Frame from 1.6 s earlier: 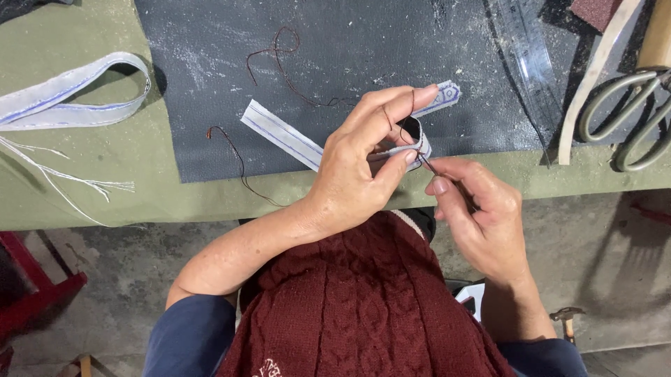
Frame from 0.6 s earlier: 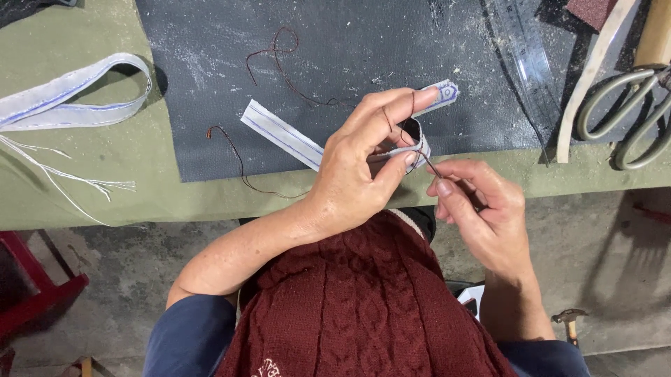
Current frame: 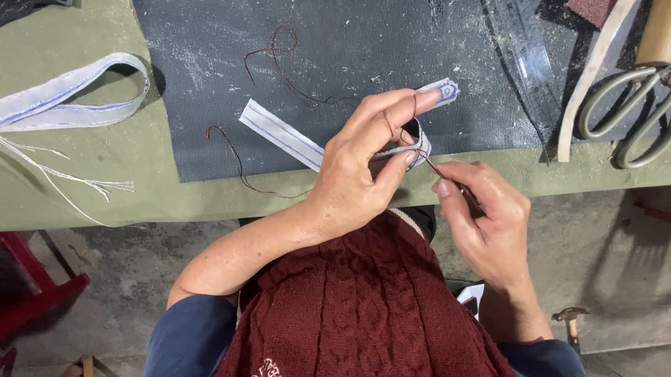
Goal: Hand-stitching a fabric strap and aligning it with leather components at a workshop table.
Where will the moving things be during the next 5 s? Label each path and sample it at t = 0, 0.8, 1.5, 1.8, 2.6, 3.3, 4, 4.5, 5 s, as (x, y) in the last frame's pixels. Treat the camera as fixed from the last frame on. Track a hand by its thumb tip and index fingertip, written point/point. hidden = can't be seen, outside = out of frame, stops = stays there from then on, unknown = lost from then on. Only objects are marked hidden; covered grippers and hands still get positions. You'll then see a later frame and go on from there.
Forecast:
gray and black strap with blue markings: (382, 155) (382, 158) (382, 160) (374, 156) (321, 163) (247, 168) (370, 112) (385, 118) (392, 124)
small stitching awl: (457, 186) (456, 186) (456, 189) (496, 186) (485, 165) (299, 157) (475, 129) (476, 136) (482, 145)
dark brown thread: (315, 101) (317, 100) (317, 102) (312, 100) (252, 85) (174, 80) (263, 45) (223, 52) (224, 55)
left hand: (406, 150)/(432, 99) (408, 154)/(432, 101) (409, 156)/(432, 103) (396, 155)/(419, 100) (336, 164)/(369, 104) (193, 109)/(214, 88) (193, 68)/(192, 50) (392, 149)/(403, 175) (362, 124)/(371, 95)
right hand: (444, 183)/(439, 171) (440, 181)/(434, 170) (440, 186)/(435, 174) (498, 182)/(503, 169) (455, 151)/(462, 123) (273, 174)/(275, 178) (424, 127)/(425, 117) (430, 124)/(427, 122) (438, 142)/(436, 139)

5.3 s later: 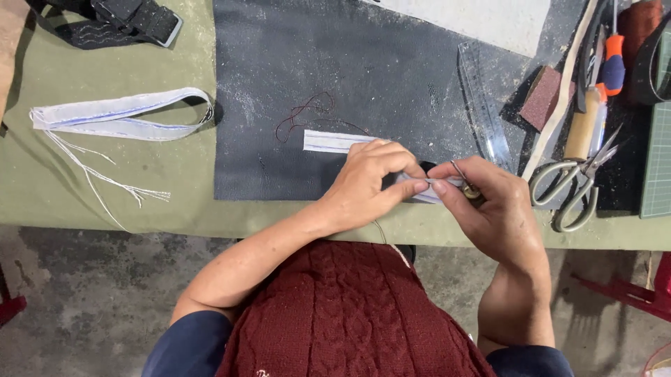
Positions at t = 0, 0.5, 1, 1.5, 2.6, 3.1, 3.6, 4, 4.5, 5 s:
gray and black strap with blue markings: (411, 180) (418, 189) (405, 183) (404, 187) (383, 194) (372, 173) (358, 157) (363, 158) (363, 157) (356, 154)
small stitching awl: (470, 188) (491, 188) (493, 189) (492, 192) (467, 257) (487, 195) (475, 173) (485, 170) (461, 178) (436, 171)
left hand: (427, 187)/(420, 187) (416, 177)/(412, 183) (424, 191)/(427, 165) (421, 192)/(421, 171) (363, 200)/(365, 212) (188, 121)/(232, 108) (104, 64)/(89, 4) (360, 150)/(372, 132) (358, 144)/(372, 140) (316, 235)/(331, 223)
right hand: (439, 184)/(436, 176) (457, 184)/(459, 188) (458, 184)/(461, 188) (457, 185)/(461, 191) (467, 211)/(454, 222) (455, 183)/(456, 188) (457, 171)/(459, 173) (465, 178)/(476, 151) (439, 179)/(448, 160) (419, 172)/(423, 159)

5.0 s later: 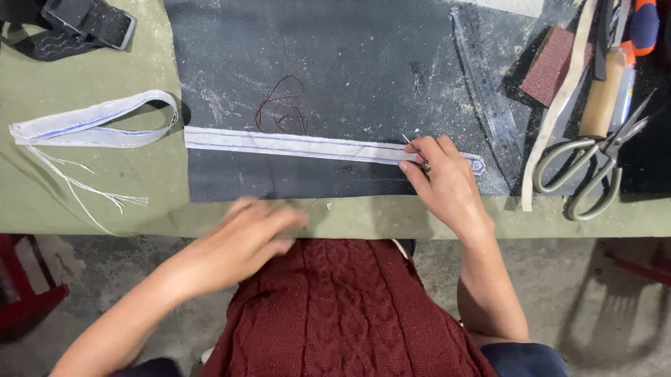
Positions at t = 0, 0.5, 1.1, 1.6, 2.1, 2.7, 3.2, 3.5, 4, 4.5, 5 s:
gray and black strap with blue markings: (335, 149) (347, 151) (363, 155) (347, 144) (343, 138) (343, 137) (342, 137) (342, 137) (340, 138) (344, 143) (347, 165)
small stitching awl: (423, 162) (396, 157) (396, 161) (397, 159) (395, 162) (395, 161) (395, 160) (394, 159) (392, 157) (393, 156) (389, 151)
left hand: (286, 242)/(305, 227) (343, 162)/(350, 136) (359, 157)/(354, 160) (356, 146)/(352, 147) (351, 151)/(352, 141) (353, 148)/(350, 139) (354, 149)/(350, 138) (354, 148)/(350, 138) (351, 142)/(349, 133) (354, 142)/(353, 138) (366, 157)/(376, 169)
right hand: (405, 164)/(408, 150) (388, 151)/(376, 142) (387, 158)/(381, 151) (388, 157)/(385, 157) (384, 161)/(386, 165) (386, 158)/(386, 163) (385, 157)/(385, 163) (383, 155)/(384, 161) (382, 153)/(381, 161) (383, 151)/(382, 160) (389, 149)/(385, 157)

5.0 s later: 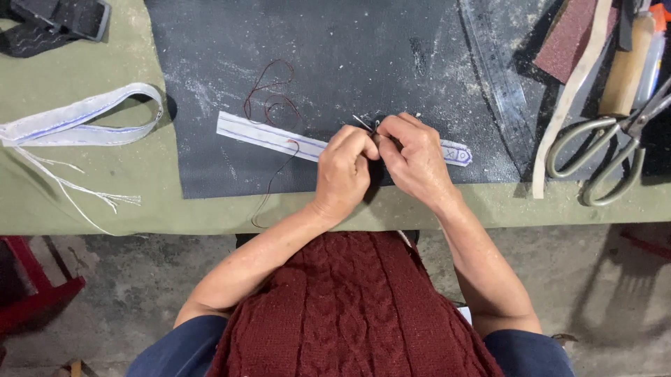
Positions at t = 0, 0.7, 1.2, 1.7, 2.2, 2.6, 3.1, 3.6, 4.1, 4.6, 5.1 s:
gray and black strap with blue markings: (341, 155) (362, 163) (361, 180) (360, 178) (350, 192) (357, 193) (367, 171) (370, 165) (365, 167) (352, 181) (356, 186)
small stitching awl: (386, 138) (396, 148) (385, 145) (384, 143) (383, 147) (385, 150) (389, 158) (398, 166) (383, 169) (388, 193) (399, 205)
dark brown thread: (273, 99) (276, 106) (275, 112) (275, 111) (275, 119) (273, 117) (273, 119) (276, 127) (284, 128) (284, 131) (287, 134)
left hand: (361, 145)/(372, 158) (362, 142)/(365, 147) (371, 141)/(378, 114) (355, 142)/(337, 82) (348, 120)/(368, 115) (378, 152)/(357, 90) (381, 169)/(364, 83) (382, 171)/(370, 84) (344, 159)/(359, 82) (338, 180)/(370, 107) (336, 177)/(383, 120)
right hand: (386, 136)/(381, 145) (398, 149)/(396, 149) (392, 154)/(387, 147) (388, 153)/(388, 144) (389, 155)/(387, 146) (391, 159)/(388, 147) (398, 163)/(391, 150) (407, 166)/(392, 152) (386, 176)/(378, 158) (395, 200)/(367, 181) (406, 212)/(371, 192)

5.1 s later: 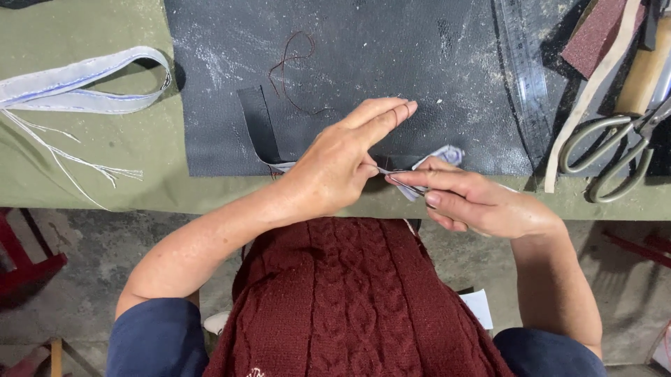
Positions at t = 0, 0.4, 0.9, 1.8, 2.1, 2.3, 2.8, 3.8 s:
small stitching awl: (421, 193) (431, 190) (441, 188) (456, 202) (455, 202) (453, 201) (449, 198) (449, 188)
left hand: (360, 160)/(417, 103) (385, 168)/(417, 116) (401, 167)/(415, 111) (394, 165)/(424, 116) (391, 171)/(425, 128) (390, 172)/(425, 128) (390, 172)/(419, 124) (400, 165)/(424, 115)
right hand: (429, 200)/(392, 178) (434, 195)/(404, 177) (434, 189)/(418, 168) (442, 195)/(428, 176) (438, 196)/(424, 175) (437, 195)/(420, 175) (429, 194)/(414, 175) (436, 186)/(423, 167)

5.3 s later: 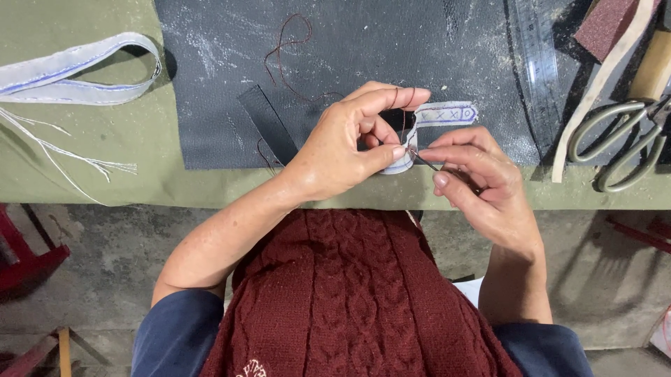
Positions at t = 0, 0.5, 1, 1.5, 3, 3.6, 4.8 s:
gray and black strap with blue markings: (388, 169) (388, 171) (388, 172) (382, 160) (348, 189) (363, 168) (371, 121)
small stitching awl: (455, 177) (456, 181) (494, 170) hidden (447, 213) (443, 206) (459, 125)
dark brown thread: (313, 99) (314, 101) (314, 99) (316, 97) (283, 100) (265, 102) (277, 65)
left hand: (401, 152)/(425, 103) (403, 153)/(427, 102) (395, 157)/(421, 107) (378, 152)/(411, 99) (305, 134)/(304, 89) (328, 177)/(323, 151) (300, 133)/(306, 101)
right hand: (436, 174)/(423, 155) (436, 179)/(422, 160) (494, 169)/(498, 147) (669, 201)/outside (406, 205)/(396, 209) (398, 193)/(403, 184) (418, 122)/(408, 118)

